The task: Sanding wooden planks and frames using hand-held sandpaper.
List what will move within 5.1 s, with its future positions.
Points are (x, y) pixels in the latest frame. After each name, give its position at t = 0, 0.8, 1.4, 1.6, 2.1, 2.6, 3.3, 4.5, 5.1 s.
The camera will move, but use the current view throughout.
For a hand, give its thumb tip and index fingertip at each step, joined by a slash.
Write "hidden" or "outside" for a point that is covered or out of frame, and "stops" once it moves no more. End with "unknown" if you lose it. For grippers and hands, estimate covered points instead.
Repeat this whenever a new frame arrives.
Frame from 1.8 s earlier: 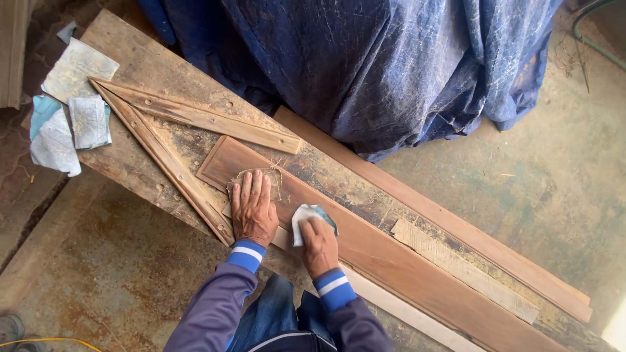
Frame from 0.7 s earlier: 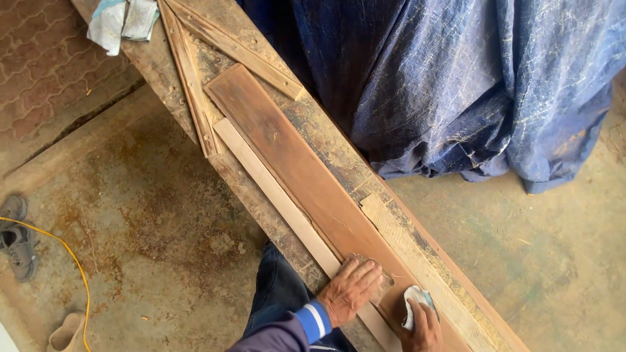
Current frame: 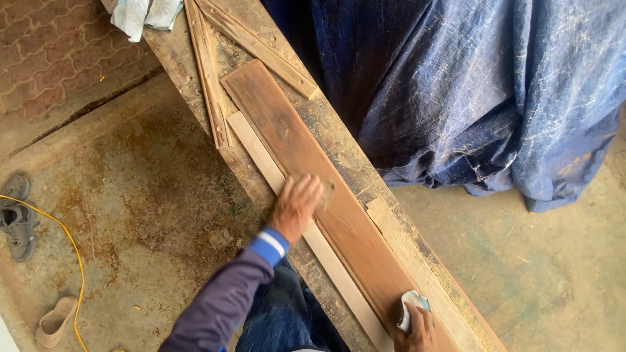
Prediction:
white and teal folded sandpaper: (414, 308) (338, 233) (326, 219) (347, 251) (351, 257) (355, 258) (367, 231) (434, 341) (357, 231)
brown frayed sandpaper: (310, 191) (297, 160) (296, 160) (296, 160) (297, 159) (297, 160) (295, 161) (403, 296) (309, 169)
left hand: (309, 202)/(323, 189) (305, 175)/(309, 151) (302, 174)/(306, 150) (302, 175)/(306, 151) (303, 175)/(306, 151) (302, 175)/(307, 152) (301, 176)/(306, 153) (403, 311)/(413, 298) (314, 188)/(320, 163)
right hand: (404, 324)/(405, 302) (333, 249)/(327, 228) (321, 238)/(317, 216) (338, 262)/(333, 241) (341, 264)/(338, 249) (343, 268)/(340, 250) (361, 243)/(361, 225) (420, 341)/(424, 332) (344, 249)/(348, 229)

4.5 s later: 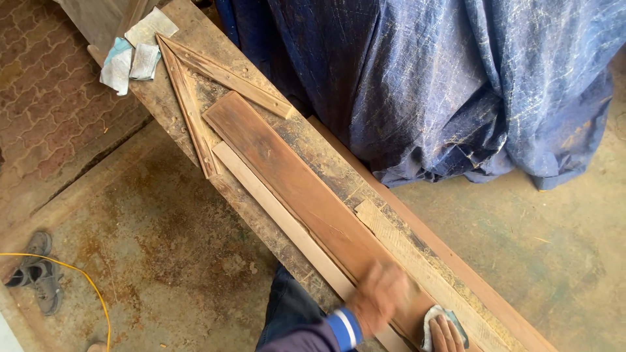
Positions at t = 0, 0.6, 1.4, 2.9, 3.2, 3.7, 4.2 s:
white and teal folded sandpaper: (443, 326) (339, 227) (368, 252) (255, 131) (335, 223) (286, 194) (324, 243)
brown frayed sandpaper: (393, 285) (281, 173) (271, 168) (217, 114) (220, 116) (224, 119) (286, 194)
left hand: (395, 300)/(403, 285) (289, 191)/(290, 166) (271, 188)/(281, 166) (225, 132)/(224, 107) (226, 134)/(227, 109) (232, 139)/(233, 113) (291, 210)/(295, 187)
right hand: (430, 328)/(432, 317) (330, 246)/(330, 225) (354, 255)/(360, 246) (247, 144)/(247, 128) (314, 235)/(325, 216) (278, 203)/(278, 188) (316, 253)/(314, 236)

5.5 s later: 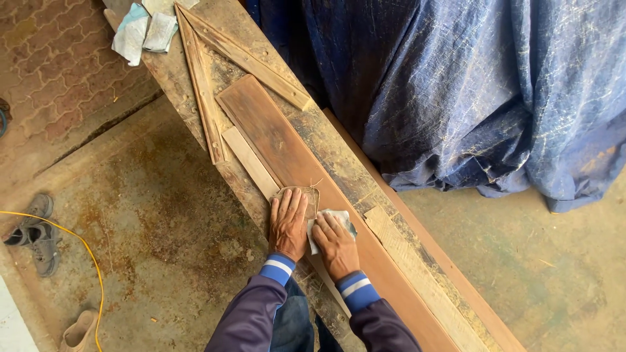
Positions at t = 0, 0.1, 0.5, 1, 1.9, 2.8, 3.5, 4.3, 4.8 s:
white and teal folded sandpaper: (331, 229) (332, 231) (337, 229) (425, 318) outside outside hidden hidden (331, 225)
brown frayed sandpaper: (296, 202) (295, 200) (291, 199) (294, 198) (329, 228) (403, 331) outside (264, 257) (202, 216)
left hand: (305, 215)/(303, 193) (303, 215)/(301, 192) (298, 215)/(297, 189) (302, 213)/(301, 190) (335, 243)/(344, 230) (394, 340)/(413, 329) outside (256, 270)/(262, 258) (188, 228)/(198, 216)
right hand: (325, 243)/(319, 227) (327, 246)/(319, 229) (331, 245)/(325, 227) (406, 325)/(412, 309) outside outside unknown

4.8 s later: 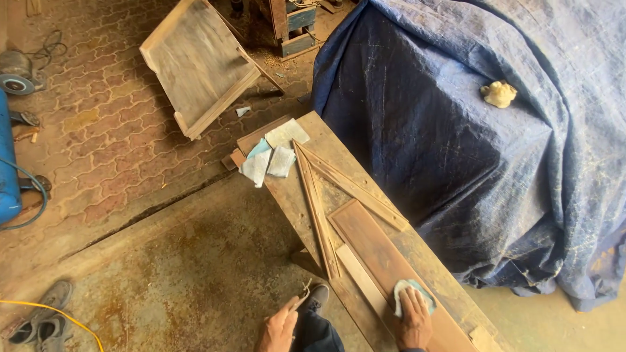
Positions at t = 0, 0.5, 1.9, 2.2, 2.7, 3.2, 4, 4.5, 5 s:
white and teal folded sandpaper: (413, 297) (331, 196) (373, 256) (355, 229) (433, 303) (431, 304) (431, 304) (434, 302) (436, 304)
brown frayed sandpaper: (301, 296) (294, 201) (346, 168) (347, 173) (370, 237) (374, 239) (355, 212) (366, 239) (381, 256)
left hand: (293, 310)/(295, 296) (285, 209)/(289, 201) (339, 172)/(351, 166) (338, 178)/(353, 170) (358, 234)/(377, 237) (365, 238)/(387, 239) (348, 215)/(365, 215) (356, 238)/(375, 240) (371, 256)/(388, 260)
right hand: (401, 312)/(402, 290) (321, 204)/(324, 188) (365, 255)/(377, 251) (348, 234)/(359, 223) (420, 304)/(428, 293) stops

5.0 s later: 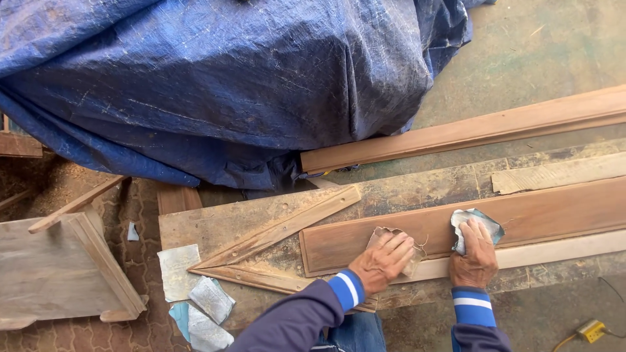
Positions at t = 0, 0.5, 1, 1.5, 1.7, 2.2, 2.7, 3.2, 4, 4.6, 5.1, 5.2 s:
white and teal folded sandpaper: (475, 229) (474, 229) (373, 248) (372, 249) (327, 262) (359, 263) (492, 230) stops
brown frayed sandpaper: (395, 249) (327, 259) (309, 238) (305, 228) (305, 225) (307, 233) (402, 255) (402, 259) (314, 255) (318, 245) (347, 234) (314, 246)
left hand: (389, 260)/(404, 247) (331, 269)/(346, 256) (307, 248)/(320, 232) (306, 238)/(311, 223) (305, 238)/(310, 223) (305, 251)/(315, 233) (403, 271)/(411, 251) (398, 268)/(402, 249) (318, 263)/(321, 241) (326, 251)/(328, 232) (349, 244)/(353, 223) (323, 254)/(327, 231)
right hand: (466, 241)/(461, 223) (465, 243)/(461, 224) (370, 258)/(368, 241) (362, 261)/(358, 243) (336, 272)/(328, 256) (364, 273)/(356, 257) (484, 244)/(481, 226) (483, 253)/(480, 230) (479, 249)/(477, 230) stops

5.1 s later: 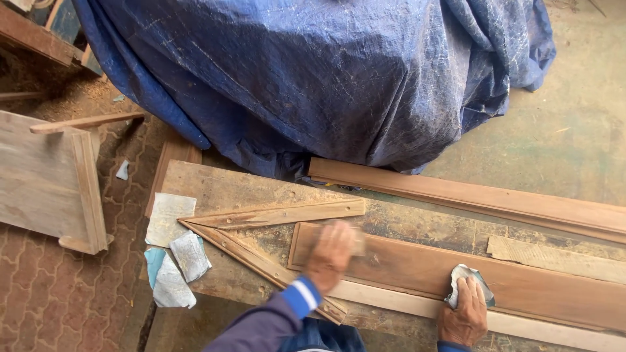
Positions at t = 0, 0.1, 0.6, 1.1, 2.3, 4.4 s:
white and teal folded sandpaper: (468, 285) (469, 286) (472, 288) (324, 259) (322, 257) hidden
brown frayed sandpaper: (341, 240) (307, 239) (358, 249) (300, 234) (274, 220) (369, 256)
left hand: (340, 249)/(351, 232) (312, 250)/(324, 230) (353, 255)/(365, 239) (295, 248)/(306, 233) (276, 228)/(275, 218) (372, 253)/(370, 255)
right hand: (457, 301)/(461, 279) (457, 298)/(461, 279) (461, 297)/(465, 279) (324, 274)/(322, 251) (323, 275)/(308, 259) (420, 295)/(420, 282)

